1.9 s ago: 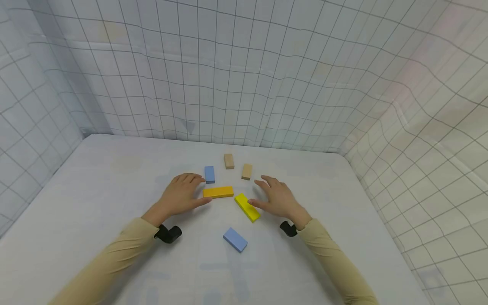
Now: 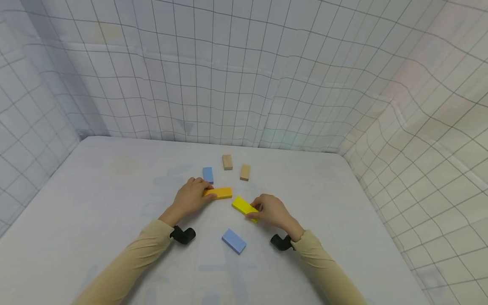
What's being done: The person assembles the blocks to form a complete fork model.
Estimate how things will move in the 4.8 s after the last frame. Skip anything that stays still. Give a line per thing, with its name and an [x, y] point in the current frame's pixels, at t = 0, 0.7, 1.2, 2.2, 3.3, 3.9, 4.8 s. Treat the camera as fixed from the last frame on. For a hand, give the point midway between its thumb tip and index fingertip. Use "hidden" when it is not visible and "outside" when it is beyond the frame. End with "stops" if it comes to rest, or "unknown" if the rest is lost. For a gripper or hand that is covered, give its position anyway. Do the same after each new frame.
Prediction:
long orange block: [217, 193] [218, 194] [218, 195] [219, 192] [221, 192] [227, 195] [229, 199]
long yellow block: [246, 208] [246, 210] [246, 211] [246, 211] [246, 208] [250, 202] [252, 201]
left hand: [206, 193] [207, 194] [208, 195] [210, 193] [211, 193] [216, 198] [219, 201]
right hand: [241, 212] [241, 214] [241, 212] [241, 210] [242, 205] [245, 201] [248, 200]

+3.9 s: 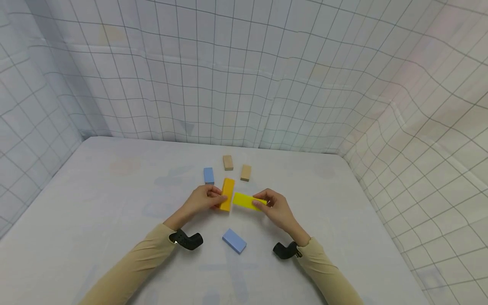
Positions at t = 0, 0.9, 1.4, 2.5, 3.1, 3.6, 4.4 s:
long orange block: [227, 195] [230, 198] [230, 199] [230, 203] stops
long yellow block: [250, 202] [253, 201] [254, 202] [253, 200] [252, 197] [250, 192] [240, 183]
left hand: [217, 197] [220, 201] [221, 202] [220, 204] [222, 209] stops
right hand: [246, 200] [248, 200] [250, 200] [248, 199] [247, 196] [246, 190] [235, 182]

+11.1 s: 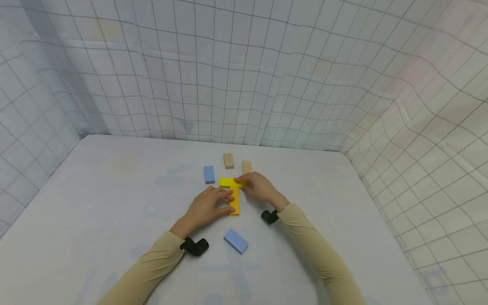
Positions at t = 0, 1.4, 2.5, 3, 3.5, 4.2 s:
short blue block: [236, 241] [236, 241] [236, 241] [237, 241] [244, 235] [243, 233]
right hand: [231, 184] [234, 216] [233, 238] [232, 242] [239, 237] [238, 235]

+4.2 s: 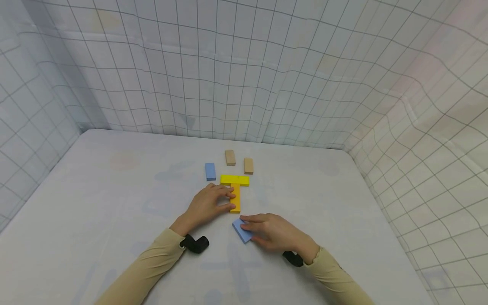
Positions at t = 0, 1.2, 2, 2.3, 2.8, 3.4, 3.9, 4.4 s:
short blue block: [243, 230] [236, 226] stops
right hand: [238, 233] [230, 231] [229, 229] [229, 228] [231, 225] [236, 222] stops

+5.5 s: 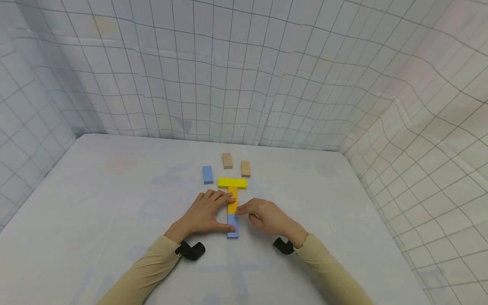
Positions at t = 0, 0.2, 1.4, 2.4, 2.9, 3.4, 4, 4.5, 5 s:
right hand: [235, 213] [237, 200] [237, 173] [237, 176] [236, 177] [236, 178] [237, 179] [237, 179] [236, 175]

